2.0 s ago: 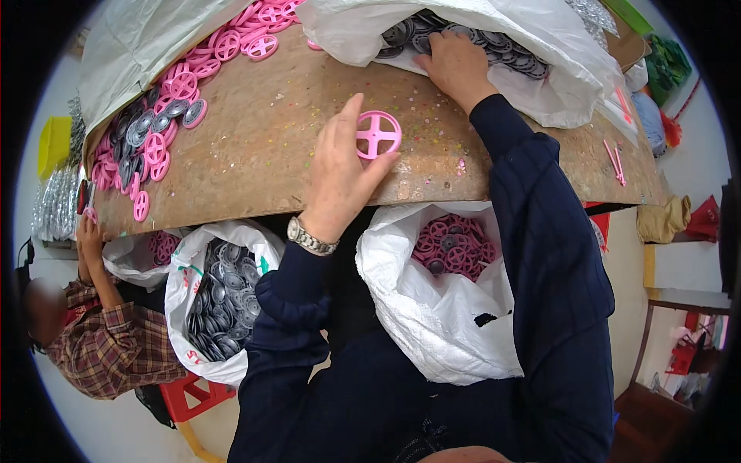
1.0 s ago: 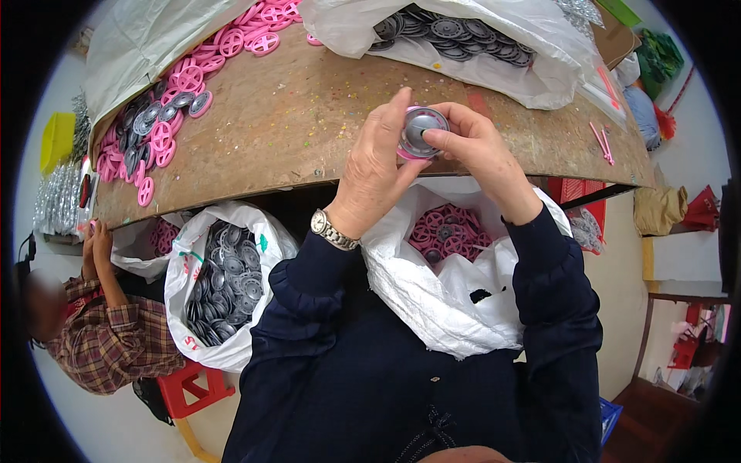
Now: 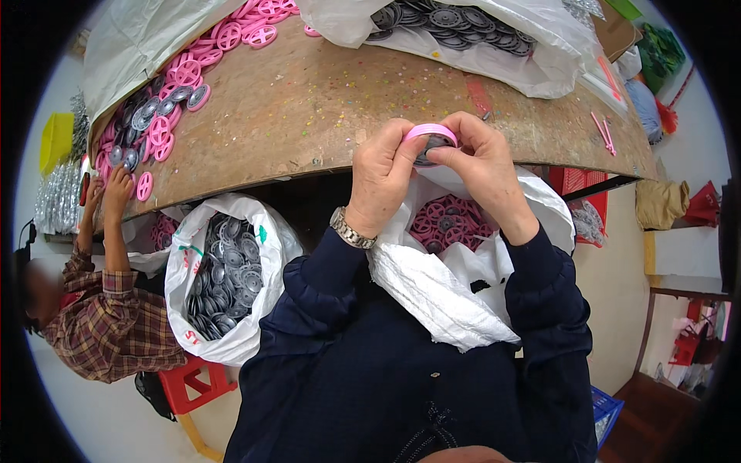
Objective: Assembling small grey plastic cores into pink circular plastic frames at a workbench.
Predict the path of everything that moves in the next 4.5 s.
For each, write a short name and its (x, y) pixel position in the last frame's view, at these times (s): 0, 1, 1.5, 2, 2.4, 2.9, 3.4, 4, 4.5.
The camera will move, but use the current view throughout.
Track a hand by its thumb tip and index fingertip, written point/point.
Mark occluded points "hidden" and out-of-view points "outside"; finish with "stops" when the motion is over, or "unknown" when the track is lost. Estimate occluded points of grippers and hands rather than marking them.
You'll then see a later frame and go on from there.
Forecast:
pile of pink wheel frames: (241, 28) (241, 28) (241, 28) (241, 28) (241, 28) (241, 28) (241, 28) outside (271, 13)
left hand: (420, 139)/(419, 140) (370, 101)/(376, 93) (375, 104)/(381, 99) (377, 110)/(382, 103) (313, 50)/(306, 37) (262, 21)/(236, 19) (251, 25)/(226, 30) (230, 6)/(221, 2) (223, 14)/outside
right hand: (432, 152)/(433, 136) (496, 167)/(494, 159) (452, 31)/(450, 12) (461, 19)/(462, 8) (472, 27)/(479, 22) (473, 62)/(474, 58) (482, 76)/(482, 73) (495, 102)/(497, 92) (525, 143)/(524, 130)

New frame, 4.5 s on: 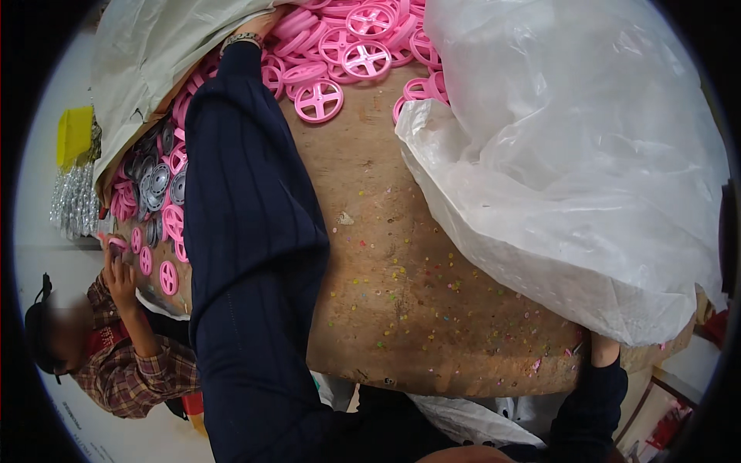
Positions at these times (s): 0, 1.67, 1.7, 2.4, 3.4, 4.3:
pink plastic wheel frame: hidden (336, 304) (336, 304) (336, 304) (336, 304) (291, 342)
grey plastic disc core: hidden hidden hidden (586, 230) (587, 221) (613, 256)
pile of pink wheel frames: (336, 44) (382, 132) (379, 139) (347, 151) (323, 215) (323, 215)
left hand: (267, 17)/outside (416, 12)/(401, 0) (408, 18)/(401, 7) (369, 73)/(363, 59) (280, 234)/(254, 174) (326, 361)/(244, 339)
right hand: (596, 293)/(601, 278) (588, 280)/(598, 262) (589, 281)/(599, 262) (590, 252)/(591, 240) (587, 234)/(592, 220) (623, 270)/(623, 257)

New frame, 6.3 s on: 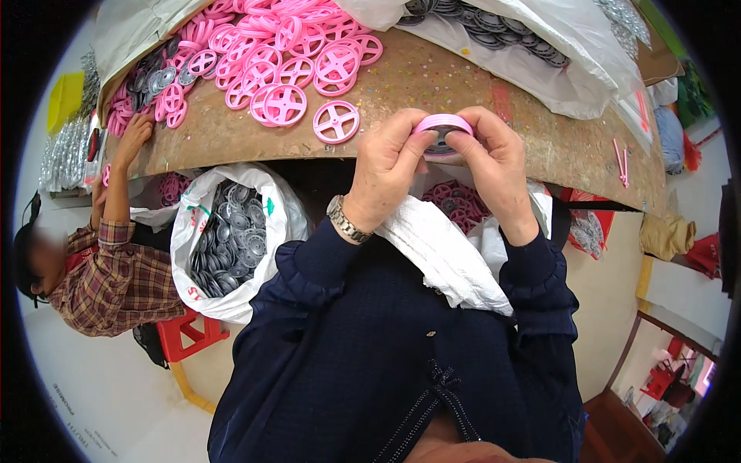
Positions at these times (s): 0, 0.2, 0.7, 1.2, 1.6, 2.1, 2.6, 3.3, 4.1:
pink plastic wheel frame: (442, 132) (446, 132) (450, 141) (455, 174) (466, 196) hidden hidden hidden hidden
grey plastic disc core: (441, 140) (445, 141) (451, 146) (455, 181) (468, 201) hidden hidden hidden hidden
pile of grey disc cores: (492, 28) (492, 28) (492, 28) (492, 28) (492, 28) (492, 28) (492, 28) (486, 36) (480, 51)
left hand: (429, 133)/(433, 120) (436, 136)/(439, 118) (443, 154)/(444, 126) (444, 179)/(449, 152) (456, 189)/(458, 160) (439, 136)/(445, 112) (437, 87)/(446, 56) (425, 129)/(438, 114) (427, 126)/(437, 114)
right hand: (452, 135)/(448, 126) (454, 132)/(451, 125) (454, 144)/(453, 130) (455, 175)/(453, 166) (483, 194)/(481, 180) (518, 44)/(521, 35) (518, 15)/outside (500, 25)/(499, 9) (512, 2)/outside

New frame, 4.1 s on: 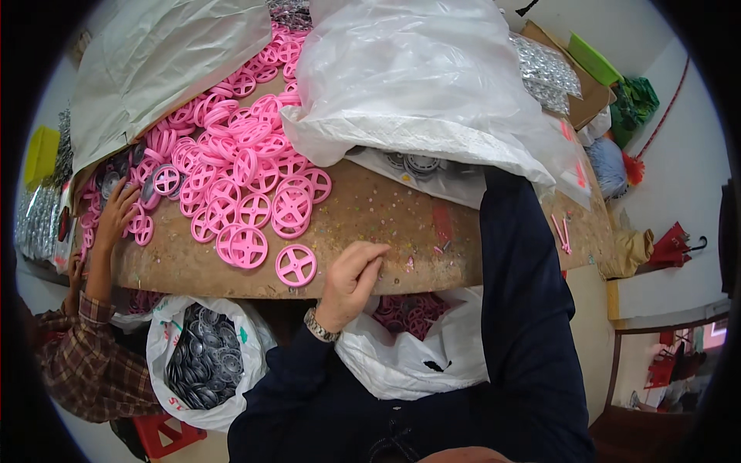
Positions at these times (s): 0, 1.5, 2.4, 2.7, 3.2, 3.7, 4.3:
pink plastic wheel frame: (292, 206) hidden (372, 259) (376, 240) (383, 253) (391, 260) (399, 268)
grey plastic disc core: hidden (442, 183) (390, 238) (399, 235) (390, 252) (393, 260) (399, 270)
left hand: (376, 261)/(384, 249) (327, 220)/(310, 188) (378, 266)/(369, 209) (382, 262)/(363, 218) (375, 256)/(379, 234) (379, 263)/(387, 245) (387, 269)/(391, 254)
right hand: (448, 100)/(447, 83) (442, 182)/(441, 179) (393, 245)/(390, 235) (403, 240)/(404, 220) (400, 256)/(404, 231) (410, 252)/(411, 243) (409, 259)/(404, 257)

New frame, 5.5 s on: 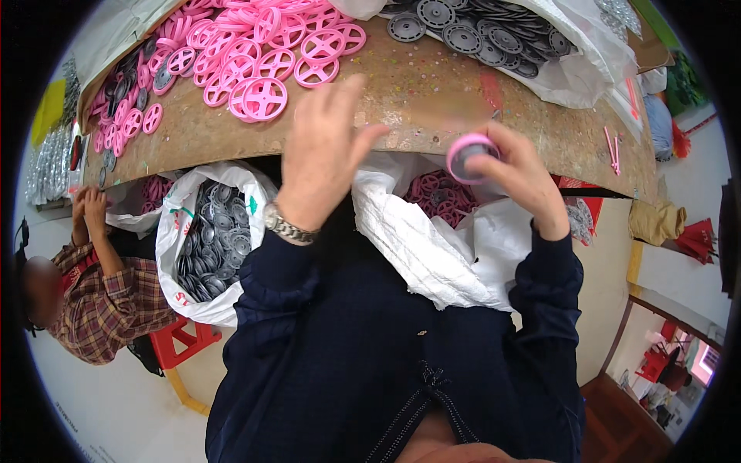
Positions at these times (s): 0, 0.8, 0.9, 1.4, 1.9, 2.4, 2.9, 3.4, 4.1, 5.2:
pink plastic wheel frame: hidden (406, 113) (407, 112) (400, 101) (423, 106) (412, 103) (481, 262) (399, 103) (401, 95) (423, 121)
grey plastic disc core: (462, 38) (462, 38) (462, 38) (462, 38) (462, 38) (462, 38) (462, 37) (462, 34) (420, 91) (424, 127)
left hand: (387, 132)/(366, 82) (414, 138)/(399, 66) (416, 132)/(398, 67) (394, 110)/(397, 96) (418, 129)/(409, 83) (390, 110)/(399, 92) (423, 266)/(461, 228) (383, 106)/(390, 95) (387, 98)/(394, 90) (412, 118)/(419, 113)
right hand: (472, 160)/(469, 145) (426, 104)/(419, 90) (419, 101)/(415, 90) (455, 61)/(449, 57) (426, 86)/(421, 74) (452, 56)/(458, 27) (451, 45)/(476, 25) (452, 40)/(475, 22) (435, 88)/(442, 85) (436, 119)/(431, 114)

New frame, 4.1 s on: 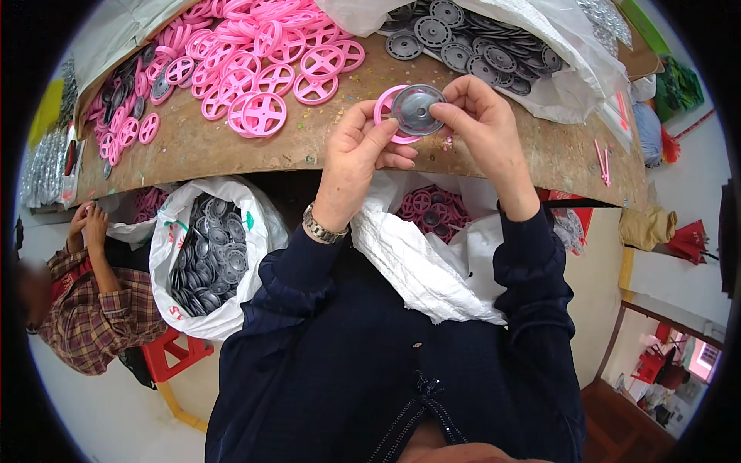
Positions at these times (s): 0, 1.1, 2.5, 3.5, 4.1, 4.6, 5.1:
pink plastic wheel frame: (399, 115) (421, 140) hidden hidden hidden hidden hidden
grey plastic disc core: (418, 110) (422, 146) hidden hidden hidden hidden hidden
pink plastic wheel frame: (323, 61) (323, 61) (320, 59) (394, 109) (429, 143) (428, 135) (435, 139)
grey plastic disc core: hidden hidden hidden (513, 58) (436, 128) (427, 134) (434, 146)
left hand: (386, 118)/(393, 109) (410, 137)/(417, 132) (352, 72)/(327, 37) (356, 89)/(402, 97) (430, 160)/(431, 89) (428, 148)/(422, 114) (422, 145)/(428, 130)
right hand: (433, 108)/(439, 104) (433, 138)/(428, 133) (469, 205)/(468, 190) (523, 63)/(526, 59) (453, 120)/(454, 125) (447, 129)/(454, 118) (443, 139)/(437, 127)

